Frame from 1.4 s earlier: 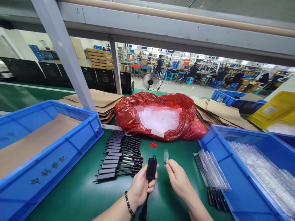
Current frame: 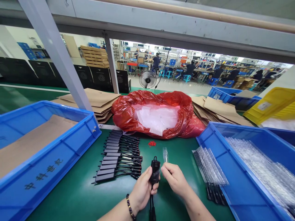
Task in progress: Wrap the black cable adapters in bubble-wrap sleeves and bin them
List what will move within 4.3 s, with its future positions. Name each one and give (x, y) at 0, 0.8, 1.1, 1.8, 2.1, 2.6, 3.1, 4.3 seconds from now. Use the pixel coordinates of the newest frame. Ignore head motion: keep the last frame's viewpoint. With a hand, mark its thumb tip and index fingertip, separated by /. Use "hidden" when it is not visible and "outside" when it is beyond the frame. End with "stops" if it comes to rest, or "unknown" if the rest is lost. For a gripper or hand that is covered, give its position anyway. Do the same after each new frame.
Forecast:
black cable adapter: (155, 174) (151, 163) (146, 159) (164, 177) (158, 173) (160, 169) (159, 170) (148, 169)
bubble-wrap sleeve: (157, 129) (155, 128) (154, 145) (174, 149) (173, 157) (166, 159) (164, 162) (150, 166)
left hand: (152, 165)/(157, 170) (154, 172)/(154, 166) (149, 167)/(150, 160) (162, 184)/(166, 174) (159, 177)/(154, 160) (159, 173)/(159, 166) (162, 180)/(163, 170) (157, 174)/(155, 169)
right hand: (162, 164)/(167, 176) (160, 136)/(158, 135) (159, 160)/(159, 157) (176, 152)/(175, 161) (168, 161)/(172, 173) (164, 171)/(169, 180) (165, 172)/(169, 183) (161, 168)/(167, 171)

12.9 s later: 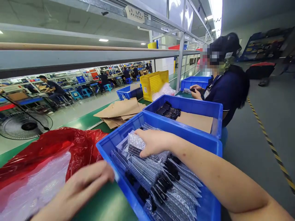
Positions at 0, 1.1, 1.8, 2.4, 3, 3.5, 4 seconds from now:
bunch of bubble-wrapped adapters: (147, 152) (146, 184) (143, 185) (142, 185) (141, 182) stops
right hand: (142, 156)/(137, 137) (135, 184)/(131, 171) (131, 180)/(132, 173) (132, 178)/(134, 174) (133, 178)/(135, 173) (139, 179)/(132, 172) (141, 178)/(135, 173)

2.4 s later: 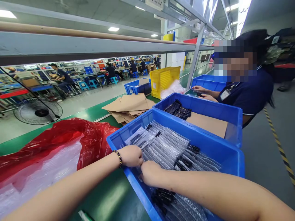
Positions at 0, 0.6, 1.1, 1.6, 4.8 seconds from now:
left hand: (141, 159)/(138, 164) (137, 171)/(136, 175) (138, 175)/(135, 176) (141, 178)/(139, 178) (138, 167)/(145, 169)
right hand: (141, 176)/(143, 171) (143, 176)/(144, 171) (149, 178)/(141, 170) (151, 177)/(144, 172) (155, 185)/(150, 180)

